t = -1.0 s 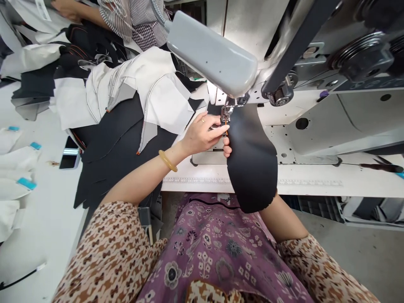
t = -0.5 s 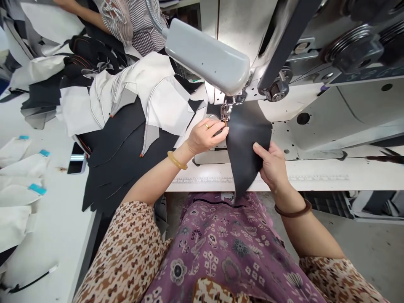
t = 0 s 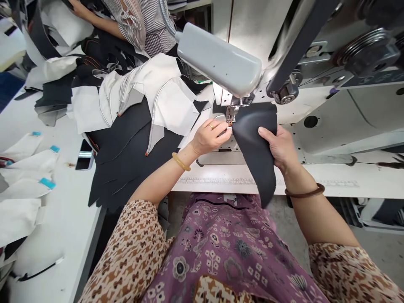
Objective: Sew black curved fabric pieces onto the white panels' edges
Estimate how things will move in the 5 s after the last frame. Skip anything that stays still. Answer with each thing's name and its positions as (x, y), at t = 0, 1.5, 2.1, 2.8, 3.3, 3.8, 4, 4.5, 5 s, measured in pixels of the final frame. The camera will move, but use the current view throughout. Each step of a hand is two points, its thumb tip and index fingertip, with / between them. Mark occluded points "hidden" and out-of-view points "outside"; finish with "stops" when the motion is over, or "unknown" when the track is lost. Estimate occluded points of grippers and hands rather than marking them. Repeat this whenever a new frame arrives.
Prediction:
black curved fabric piece: (256, 143) (255, 123) stops
white panel with black ends: (197, 126) (193, 151) (205, 156) (246, 191) (232, 194) (229, 180) (230, 175) (233, 175) (248, 171)
left hand: (226, 133)/(230, 133) (183, 146)/(185, 149) (181, 168)/(182, 168) (200, 167)/(199, 168) (202, 164)/(195, 172) (214, 118)/(215, 124) (216, 108)/(212, 107) (219, 139)/(226, 132) (224, 138)/(232, 129)

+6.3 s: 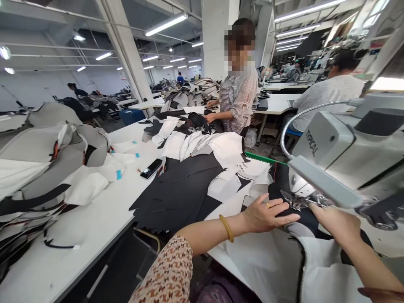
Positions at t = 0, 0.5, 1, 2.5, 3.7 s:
stack of black and white panels: (189, 167) (189, 167) (189, 167) (193, 174) (207, 202)
left hand: (283, 219)/(298, 216) (280, 215)/(298, 212) (215, 177)/(214, 168) unknown

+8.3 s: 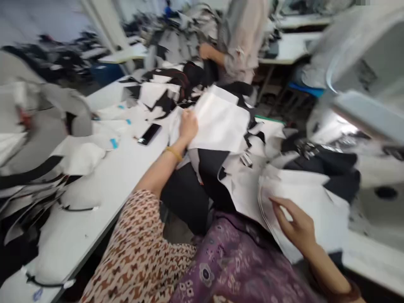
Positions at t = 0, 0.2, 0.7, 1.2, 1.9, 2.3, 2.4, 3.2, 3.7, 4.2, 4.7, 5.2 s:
black curved fabric piece: (331, 162) (331, 162) (331, 162) (331, 162) (327, 164) (325, 166) (326, 167) (329, 165) (330, 164) (327, 161) (325, 155) (325, 161)
white panel with black ends: (303, 206) (303, 206) (339, 214) (354, 215) (327, 210) (319, 211) (322, 213) (356, 204) (359, 206) (358, 201) (366, 196) (361, 202)
white panel with black ends: (218, 126) (220, 124) (226, 135) stops
left hand: (197, 119)/(192, 112) (216, 123)/(209, 114) (285, 167)/(276, 168) (284, 178)/(280, 185) (295, 171)/(291, 174) (292, 169)/(288, 173) (292, 169)/(287, 174) (303, 169)/(301, 167) (298, 169)/(302, 171) (298, 167)/(305, 166) (310, 165)/(296, 165) (299, 168)/(302, 166)
right hand: (275, 208)/(270, 201) (323, 230)/(317, 223) (290, 213)/(299, 201) (275, 193)/(292, 189) (332, 204)/(318, 192) (294, 202)/(319, 206) (293, 203)/(320, 206) (339, 192)/(325, 195) (347, 194)/(336, 199) (339, 184)/(328, 189) (351, 175)/(343, 175) (342, 180)/(329, 188)

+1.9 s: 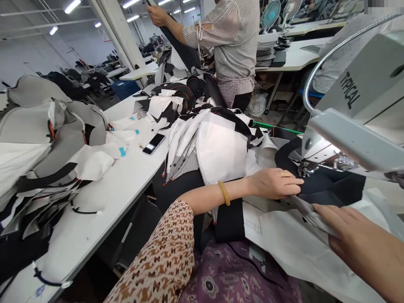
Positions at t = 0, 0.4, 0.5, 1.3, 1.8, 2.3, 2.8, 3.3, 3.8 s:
black curved fabric piece: (331, 185) (330, 188) (332, 189) (334, 187) (335, 186) (332, 181) (330, 174) (330, 181) (330, 183)
white panel with black ends: (322, 244) (314, 244) (317, 246) (356, 242) (361, 244) (359, 237) (370, 233) (364, 239) (357, 242)
left hand: (293, 191)/(291, 193) (291, 188)/(288, 192) (291, 187)/(287, 192) (302, 190)/(300, 186) (297, 188)/(303, 191) (297, 186)/(305, 186) (310, 185)/(296, 183) (298, 187)/(303, 185) (304, 186)/(308, 185)
right hand: (336, 235)/(318, 219) (290, 227)/(321, 235) (290, 229)/(323, 236) (343, 221)/(327, 223) (354, 225)/(340, 229) (344, 212)/(331, 216) (359, 202)/(350, 200) (347, 207)/(332, 215) (319, 207)/(324, 212)

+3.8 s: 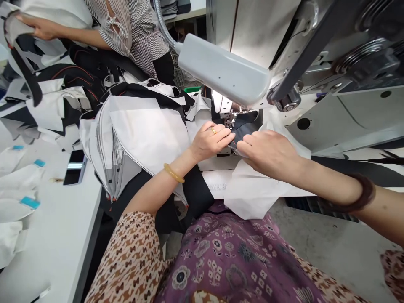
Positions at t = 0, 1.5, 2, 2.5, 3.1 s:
black curved fabric piece: (246, 125) (251, 131) (245, 134) (236, 131) (243, 134)
white panel with black ends: (265, 173) (278, 159) (256, 167) (251, 172) (257, 182)
left hand: (230, 139)/(233, 136) (229, 143)/(227, 142) (233, 145)/(232, 141) (228, 142)/(235, 136) (230, 141)/(235, 137)
right hand: (245, 152)/(249, 153) (247, 164)/(251, 159) unknown

